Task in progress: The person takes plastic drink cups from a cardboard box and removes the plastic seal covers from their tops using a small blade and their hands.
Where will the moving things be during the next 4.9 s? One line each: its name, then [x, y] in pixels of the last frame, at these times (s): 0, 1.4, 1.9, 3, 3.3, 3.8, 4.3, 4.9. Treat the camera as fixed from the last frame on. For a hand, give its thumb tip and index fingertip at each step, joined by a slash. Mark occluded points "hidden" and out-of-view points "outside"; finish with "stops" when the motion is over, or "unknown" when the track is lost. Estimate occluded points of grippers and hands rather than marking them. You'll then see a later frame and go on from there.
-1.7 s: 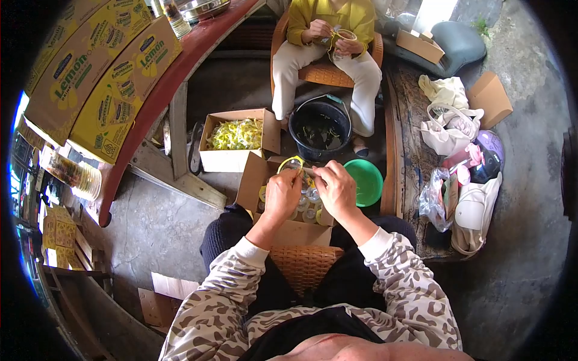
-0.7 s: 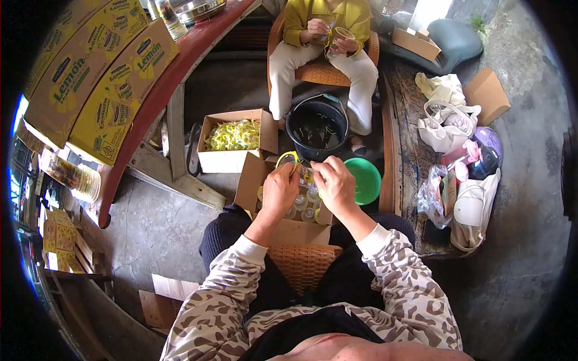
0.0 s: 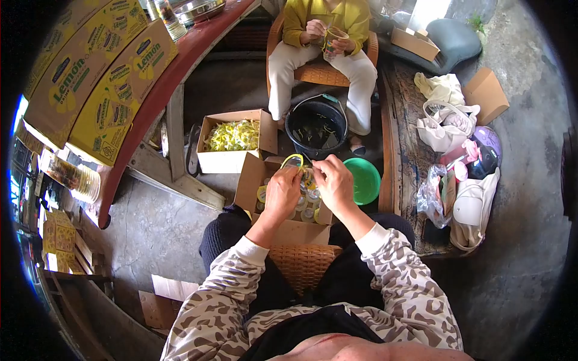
clear printed plastic drink cup: [294, 174] [302, 177] [297, 166] [279, 159] [283, 161] [284, 164] [287, 170] [291, 184]
left hand: [300, 172]/[297, 173] [299, 176]/[299, 173] [303, 175]/[298, 168] [290, 167]/[283, 137] [289, 170]/[282, 142] [294, 173]/[284, 147] [292, 175]/[286, 157] [296, 183]/[296, 170]

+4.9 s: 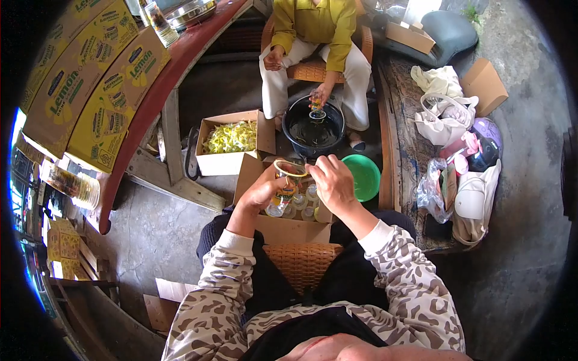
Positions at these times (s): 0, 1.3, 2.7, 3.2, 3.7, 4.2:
clear printed plastic drink cup: [286, 183] [293, 171] [302, 181] [285, 174] [305, 119] [306, 113]
small metal blade: [304, 166] [317, 175] [314, 157] [339, 153] [349, 143] [344, 142]
left hand: [291, 182]/[291, 170] [297, 184]/[290, 161] [304, 198]/[305, 174] [292, 166]/[288, 157] [303, 128]/[297, 124] [304, 121]/[300, 105]
right hand: [315, 176]/[311, 170] [312, 174]/[314, 173] [313, 167]/[315, 165] [335, 152]/[338, 151] [345, 149]/[348, 149] [340, 153]/[344, 152]

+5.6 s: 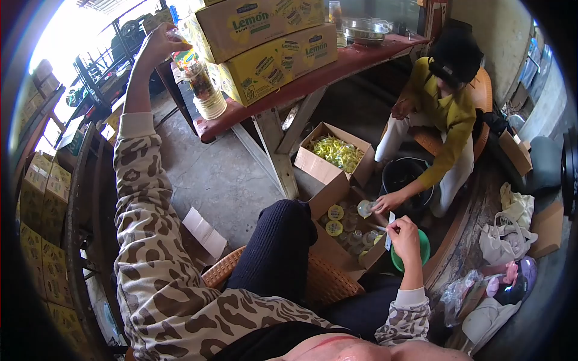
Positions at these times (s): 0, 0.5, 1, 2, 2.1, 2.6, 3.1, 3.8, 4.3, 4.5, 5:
clear printed plastic drink cup: [183, 50] [198, 72] hidden hidden hidden hidden hidden hidden hidden hidden hidden
small metal blade: [390, 229] [390, 229] [395, 226] [399, 217] [398, 218] [402, 221] [402, 217] [413, 204] [398, 206] stops
plastic drink cup with yellow lemon seal: hidden hidden hidden [353, 222] [353, 223] [383, 188] [388, 187] [392, 206] [390, 211] stops
left hand: [191, 47]/[176, 28] [215, 73]/[188, 63] [231, 65]/[209, 54] [349, 226]/[355, 224] [350, 223]/[355, 221] [379, 178]/[378, 176] [382, 207]/[397, 187] [393, 225]/[397, 199] [391, 228]/[396, 205] stops
right hand: [387, 229]/[391, 229] [387, 228]/[390, 229] [392, 224]/[394, 226] [395, 227]/[398, 228] [395, 227]/[397, 228] [398, 227]/[402, 228] [401, 226]/[401, 226] [419, 212]/[419, 206] [403, 216]/[401, 206] stops

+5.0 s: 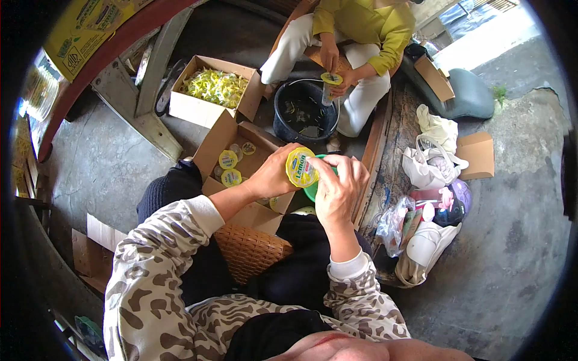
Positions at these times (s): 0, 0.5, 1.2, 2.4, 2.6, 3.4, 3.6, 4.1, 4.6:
small metal blade: [307, 160] [304, 161] [298, 161] [315, 155] [313, 154] [307, 143] [301, 129] [299, 131] [300, 137]
plastic drink cup with yellow lemon seal: [301, 168] [300, 166] [297, 165] [296, 155] [296, 155] [299, 154] [295, 146] stops
left hand: [306, 184]/[310, 155] [306, 181]/[308, 156] [306, 177]/[306, 154] [306, 172]/[301, 144] [307, 174]/[302, 145] [308, 168]/[302, 138] [303, 165]/[297, 132] unknown
right hand: [319, 171]/[311, 160] [316, 172]/[309, 162] [311, 173]/[303, 162] [328, 166]/[323, 155] [326, 165]/[320, 154] [318, 153]/[318, 144] [313, 136]/[311, 129] [308, 139]/[308, 133] [307, 147]/[308, 138]

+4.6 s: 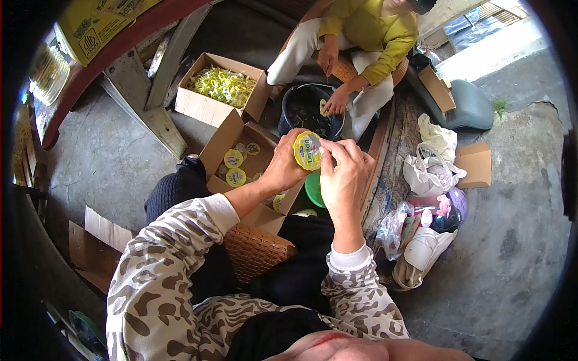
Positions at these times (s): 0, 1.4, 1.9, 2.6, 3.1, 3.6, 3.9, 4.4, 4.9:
small metal blade: [317, 142] [314, 147] [315, 149] [317, 153] [317, 155] [325, 158] [345, 156] hidden hidden
plastic drink cup with yellow lemon seal: [308, 151] [309, 154] [309, 152] [309, 151] [309, 150] [306, 144] [300, 137] [296, 131] [291, 123]
right hand: [323, 151]/[324, 143] [319, 160]/[320, 148] [319, 162]/[319, 150] [323, 164]/[322, 154] [324, 166]/[321, 156] [336, 164]/[332, 158] [355, 162]/[351, 159] [290, 201]/[290, 203] [280, 205]/[279, 202]

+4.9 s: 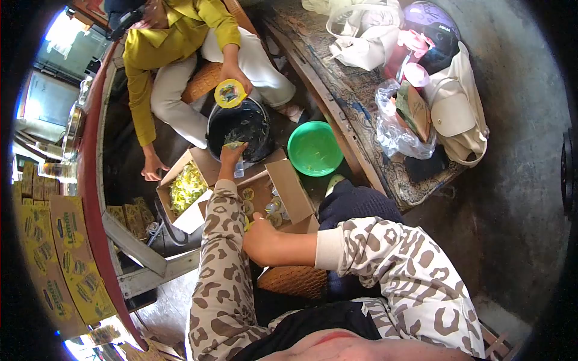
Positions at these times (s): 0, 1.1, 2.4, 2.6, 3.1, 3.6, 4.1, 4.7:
plastic drink cup with yellow lemon seal: [236, 155] [239, 150] [237, 151] [236, 152] [221, 152] [181, 218] [181, 217] [168, 221]
left hand: [246, 145]/[235, 144] [243, 154]/[230, 149] [238, 163]/[229, 148] [237, 159]/[225, 144] [226, 163]/[210, 146] [210, 227]/[184, 210] [198, 220]/[183, 207] [185, 232]/[163, 218]
right hand: [259, 252]/[260, 247] [263, 254]/[262, 246] [266, 258]/[262, 246] [265, 258]/[262, 247] [257, 250]/[257, 246] [256, 221]/[255, 221] [275, 197]/[274, 196] [283, 239]/[285, 236]

